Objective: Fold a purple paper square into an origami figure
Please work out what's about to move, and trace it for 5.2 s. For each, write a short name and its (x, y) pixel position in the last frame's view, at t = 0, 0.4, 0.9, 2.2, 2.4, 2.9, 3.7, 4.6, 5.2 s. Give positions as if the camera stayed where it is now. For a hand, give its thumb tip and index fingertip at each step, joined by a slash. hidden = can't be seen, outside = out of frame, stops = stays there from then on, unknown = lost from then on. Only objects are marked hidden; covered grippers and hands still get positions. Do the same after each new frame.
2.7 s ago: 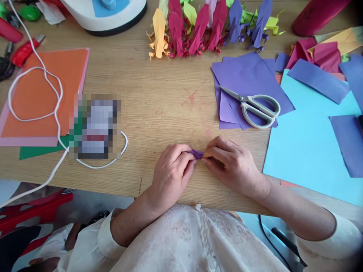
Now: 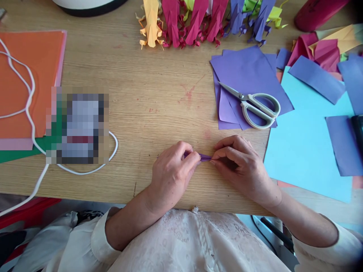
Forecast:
right hand: (216, 158)/(214, 161) (216, 157)/(215, 160) (222, 160)/(218, 161) (221, 174)/(212, 160) (222, 174)/(213, 159) (224, 174)/(214, 155) (219, 175)/(210, 159) (209, 179)/(203, 159) (209, 177)/(203, 159)

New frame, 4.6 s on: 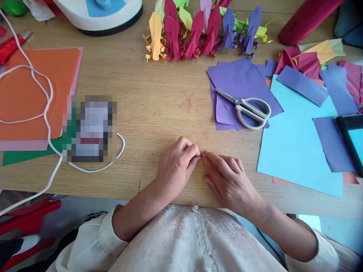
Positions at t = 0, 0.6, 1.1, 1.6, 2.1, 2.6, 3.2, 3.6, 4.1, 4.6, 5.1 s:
folded purple origami paper: (201, 155) (198, 156) (199, 155) (197, 155) (196, 155) (197, 155) (194, 157) (196, 157) (192, 160) (196, 100) (197, 111)
left hand: (198, 155)/(197, 158) (192, 157)/(197, 158) (192, 157)/(198, 155) (190, 157)/(199, 151) (187, 160)/(200, 149) (189, 159)/(201, 148) (189, 159)/(201, 150) (191, 161)/(196, 157) (191, 164)/(197, 157) (196, 104)/(178, 73) (202, 118)/(197, 121)
right hand: (208, 176)/(203, 157) (208, 174)/(203, 158) (204, 177)/(200, 160) (205, 177)/(199, 160) (204, 177)/(199, 160) (205, 176)/(198, 159) (209, 179)/(202, 159) (209, 160)/(207, 157) (202, 162)/(199, 163) (199, 122)/(205, 128) (192, 130)/(202, 136)

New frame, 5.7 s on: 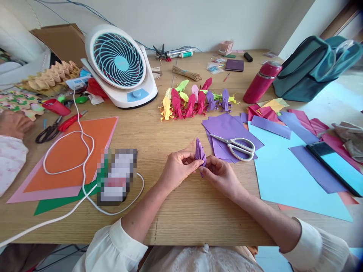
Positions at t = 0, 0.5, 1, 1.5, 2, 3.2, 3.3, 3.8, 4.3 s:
folded purple origami paper: (200, 155) (200, 160) (195, 155) (197, 155) (200, 159) (188, 151) (183, 149) (173, 142) (170, 141)
white-handled scissors: (234, 145) (234, 145) (234, 145) (234, 145) (234, 145) (234, 145) (234, 145) (233, 145) (225, 149)
left hand: (206, 162)/(203, 163) (209, 166)/(198, 170) (202, 159)/(196, 163) (202, 160)/(197, 164) (207, 164)/(200, 168) (193, 151)/(188, 157) (189, 148)/(184, 154) (179, 141)/(175, 146) (176, 140)/(173, 144)
right hand: (199, 167)/(204, 170) (203, 162)/(207, 166) (200, 166)/(202, 174) (197, 170)/(203, 177) (196, 172)/(204, 179) (200, 172)/(209, 180) (212, 161)/(214, 169) (236, 150)/(238, 145) (229, 159)/(223, 156)

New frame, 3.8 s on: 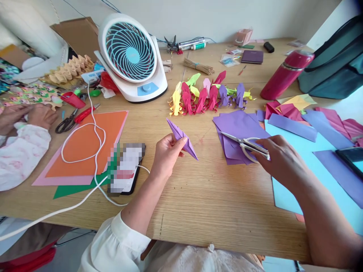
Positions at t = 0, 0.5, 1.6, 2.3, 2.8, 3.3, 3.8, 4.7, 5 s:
white-handled scissors: (246, 144) (238, 148) (219, 188) (219, 187) (219, 186) (218, 186) (219, 187) (216, 188) (215, 188)
right hand: (250, 150)/(252, 146) (243, 161)/(235, 156) (215, 202)/(224, 207) (215, 198)/(221, 206) (214, 195)/(222, 207) (213, 195)/(220, 205) (214, 195)/(220, 205) (212, 199)/(220, 207) (210, 198)/(218, 206)

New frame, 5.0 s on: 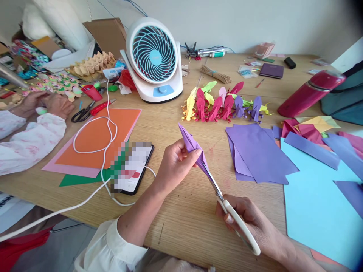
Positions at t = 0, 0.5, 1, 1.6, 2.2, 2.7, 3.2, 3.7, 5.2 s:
right hand: (219, 216)/(225, 225) (219, 214)/(225, 225) (218, 214)/(225, 224) (219, 213)/(223, 223) (217, 210)/(224, 222) (216, 210)/(224, 222) (216, 209)/(225, 221) (213, 210)/(227, 221) (216, 206)/(226, 219)

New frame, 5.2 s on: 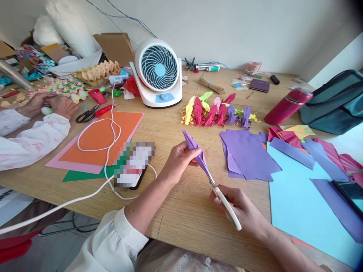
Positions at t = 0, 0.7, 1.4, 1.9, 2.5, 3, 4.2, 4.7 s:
folded purple origami paper: (196, 150) (196, 150) (197, 151) (197, 152) (191, 146) (194, 147) (209, 165) (216, 169)
white-handled scissors: (217, 192) (218, 192) (220, 192) (221, 192) (222, 192) (231, 181) (259, 161) (264, 164)
left hand: (204, 150)/(198, 154) (203, 150)/(199, 152) (205, 152)/(199, 153) (203, 151)/(199, 153) (198, 145)/(194, 146) (200, 147)/(195, 147) (217, 167)/(208, 171) (223, 175)/(217, 176)
right hand: (210, 196)/(219, 209) (212, 196)/(217, 205) (212, 197)/(218, 204) (213, 196)/(218, 203) (215, 196)/(220, 202) (224, 185)/(227, 194) (260, 164)/(263, 161) (213, 185)/(221, 192)

